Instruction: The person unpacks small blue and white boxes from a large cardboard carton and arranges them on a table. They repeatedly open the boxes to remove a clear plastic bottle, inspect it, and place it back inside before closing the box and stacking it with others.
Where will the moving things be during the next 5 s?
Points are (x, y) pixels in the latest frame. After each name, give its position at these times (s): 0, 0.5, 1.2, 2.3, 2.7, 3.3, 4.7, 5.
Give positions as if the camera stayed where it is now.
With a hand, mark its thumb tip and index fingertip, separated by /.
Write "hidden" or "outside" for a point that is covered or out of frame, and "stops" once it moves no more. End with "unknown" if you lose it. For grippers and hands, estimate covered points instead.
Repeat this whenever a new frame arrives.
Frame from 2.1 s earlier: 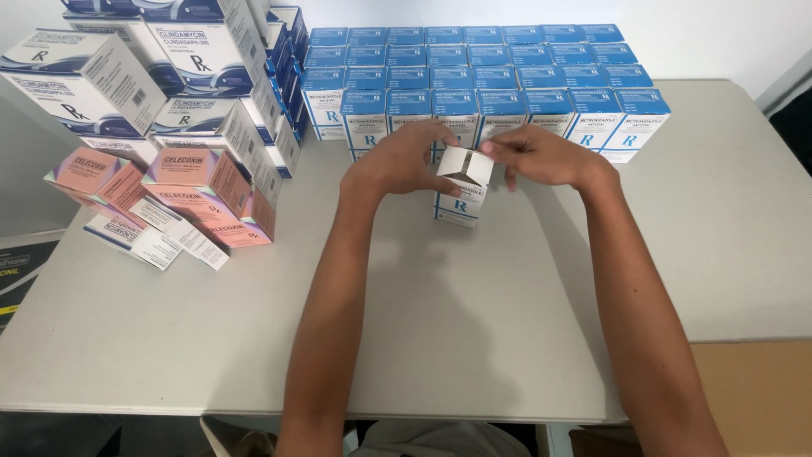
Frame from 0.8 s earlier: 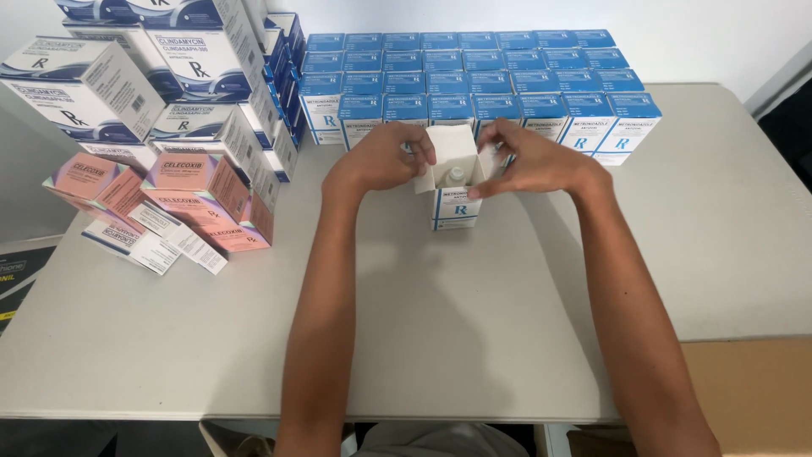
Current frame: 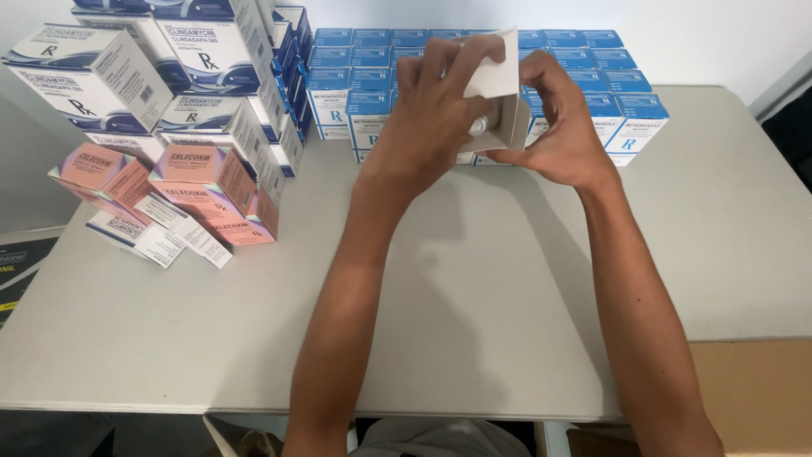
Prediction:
blue and white medicine box: (495, 117) (464, 179) (458, 179) (458, 179) (458, 179) (458, 179) (456, 178) (467, 164)
clear plastic bottle: (481, 126) (470, 127) (461, 105) (500, 79) (496, 85) (470, 91) (454, 143) (459, 158)
left hand: (475, 139)/(483, 124) (473, 96)/(469, 71) (446, 66)/(437, 41) (479, 85)/(467, 70) (462, 60)/(469, 37) (442, 57)/(453, 44) (449, 129)/(454, 117) (446, 168)/(461, 144)
right hand: (484, 158)/(507, 88) (480, 190)/(473, 122) (473, 152)/(481, 67) (542, 76)/(503, 70) (508, 89)/(501, 56) (472, 115)/(490, 54) (445, 204)/(477, 120) (446, 192)/(494, 119)

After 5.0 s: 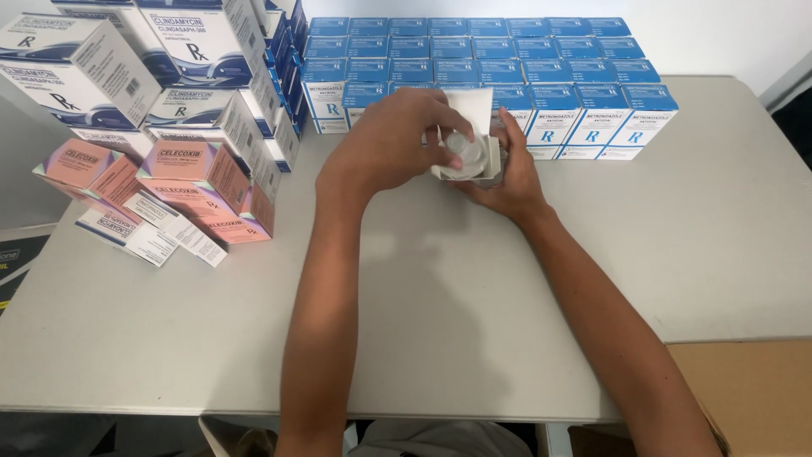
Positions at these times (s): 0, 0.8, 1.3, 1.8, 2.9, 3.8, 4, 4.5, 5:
blue and white medicine box: (472, 157) (483, 158) (490, 159) (494, 154) (504, 150) (471, 181) stops
clear plastic bottle: (464, 152) (474, 167) (477, 168) (483, 159) hidden (472, 159) hidden hidden hidden
left hand: (450, 163)/(466, 137) (466, 170)/(473, 162) (470, 156)/(470, 154) (478, 167)/(480, 155) (476, 141)/(477, 135) (457, 133)/(475, 113) (467, 137)/(459, 104) (468, 156)/(444, 98) (470, 159)/(468, 99)
right hand: (449, 187)/(500, 110) (449, 183)/(479, 131) (453, 178)/(493, 135) (457, 173)/(496, 134) (460, 172)/(481, 137) (502, 160)/(500, 142) (498, 161)/(486, 149) (490, 149)/(486, 144) (506, 124)/(524, 116)

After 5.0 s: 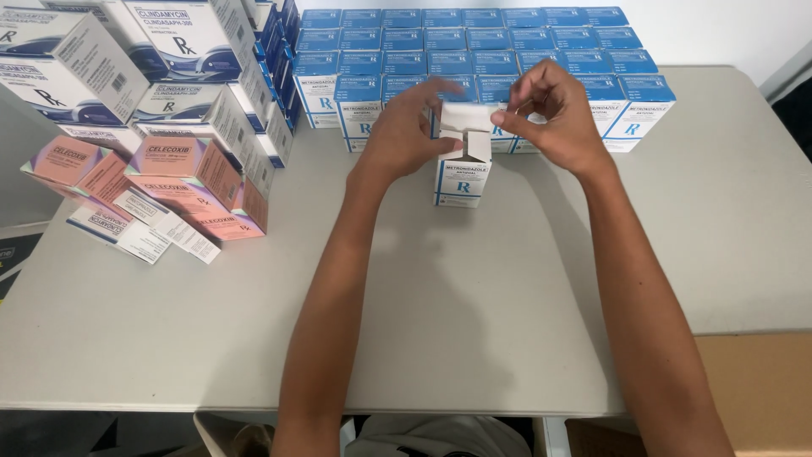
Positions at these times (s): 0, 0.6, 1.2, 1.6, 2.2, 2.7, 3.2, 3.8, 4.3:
blue and white medicine box: (462, 171) (462, 173) (461, 174) (371, 175) (311, 142) (317, 122) stops
left hand: (462, 152)/(459, 92) (446, 144)/(461, 137) (446, 177)/(451, 153) (344, 172)/(347, 161) (293, 173)/(282, 153) (321, 160)/(310, 126) (354, 164)/(346, 105) (739, 197)/(727, 159) outside
right hand: (496, 116)/(514, 107) (478, 159)/(476, 149) (478, 174)/(473, 161) (393, 190)/(369, 166) (343, 155)/(308, 127) (350, 138)/(313, 99) (376, 150)/(333, 93) outside outside

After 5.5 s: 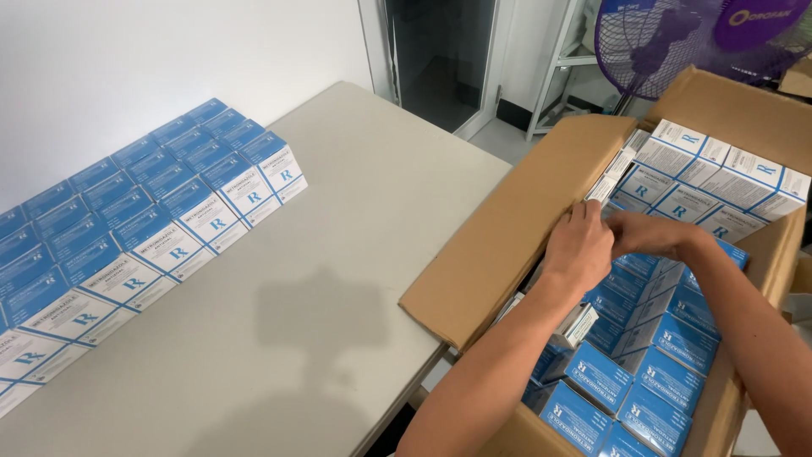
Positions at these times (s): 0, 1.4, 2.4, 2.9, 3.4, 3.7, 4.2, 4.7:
blue and white medicine box: hidden hidden hidden (645, 249) (669, 228) (735, 223) (412, 161) (209, 255)
slim white medicine box: (599, 193) (594, 227) (594, 227) (594, 227) (594, 227) (594, 227) (594, 227) hidden
left hand: (596, 250)/(591, 226) (632, 286)/(638, 268) (633, 304)/(621, 297) (627, 298)/(633, 269) (664, 293)/(631, 239) (764, 254)/(705, 193) (399, 176)/(372, 134) (194, 258)/(181, 251)
right hand: (601, 261)/(591, 238) (648, 247)/(647, 241) (624, 245)/(656, 212) (623, 245)/(655, 220) (640, 214)/(680, 193) (712, 195)/(750, 179) (398, 130)/(413, 80) (203, 197)/(202, 218)

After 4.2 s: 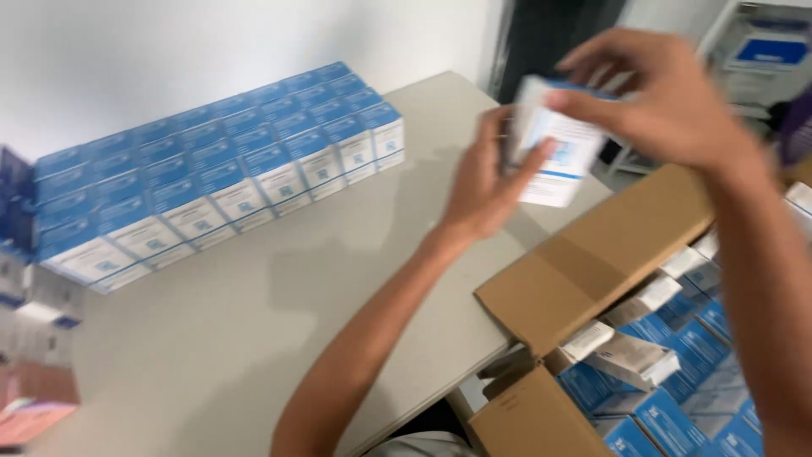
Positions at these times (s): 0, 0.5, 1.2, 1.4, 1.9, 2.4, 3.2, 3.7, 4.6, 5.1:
blue and white medicine box: (556, 142) (324, 190) (342, 190) (328, 187) (314, 196) (311, 195) (315, 214) (304, 206) (310, 196) (286, 211)
left hand: (552, 149)/(522, 111) (314, 188)/(302, 180) (335, 203)/(313, 170) (322, 199)/(311, 174) (295, 188)/(298, 170) (295, 180)/(292, 170) (316, 225)/(306, 193) (306, 212)/(286, 173) (291, 186)/(285, 152) (243, 160)/(251, 153)
right hand: (555, 110)/(576, 71) (336, 138)/(325, 157) (367, 155)/(341, 159) (348, 161)/(323, 164) (326, 187)/(310, 165) (315, 194)/(306, 152) (321, 230)/(311, 186) (314, 225)/(303, 178) (302, 226)/(311, 172) (283, 161)/(299, 149)

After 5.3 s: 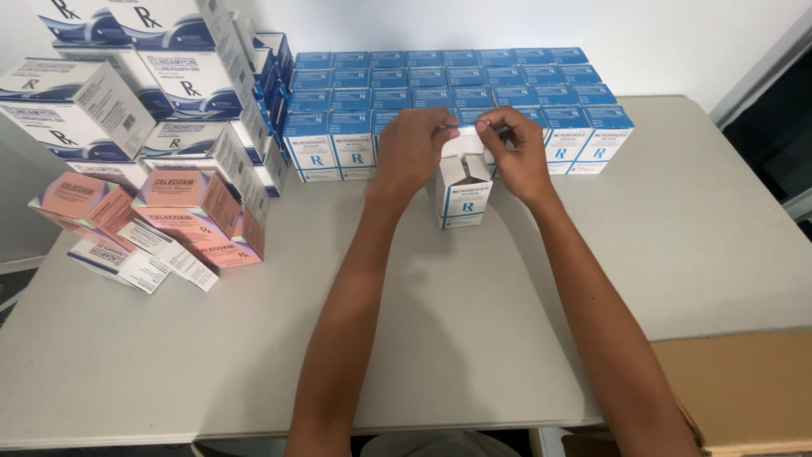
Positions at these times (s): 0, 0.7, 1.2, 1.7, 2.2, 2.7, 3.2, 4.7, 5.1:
clear plastic bottle: hidden hidden hidden hidden hidden (468, 182) (468, 182) (464, 101) (464, 82)
left hand: (456, 129)/(454, 122) (453, 128)/(458, 114) (453, 144)/(449, 146) (463, 215)/(465, 168) (469, 210)/(467, 163) (450, 164)/(445, 161) (438, 191)/(438, 173) (442, 69)/(436, 49) (445, 75)/(449, 61)
right hand: (480, 124)/(478, 126) (479, 118)/(477, 125) (474, 154)/(473, 152) (486, 162)/(483, 167) (482, 172)/(482, 168) (475, 176)/(470, 168) (499, 183)/(497, 160) (460, 143)/(470, 80) (448, 138)/(481, 56)

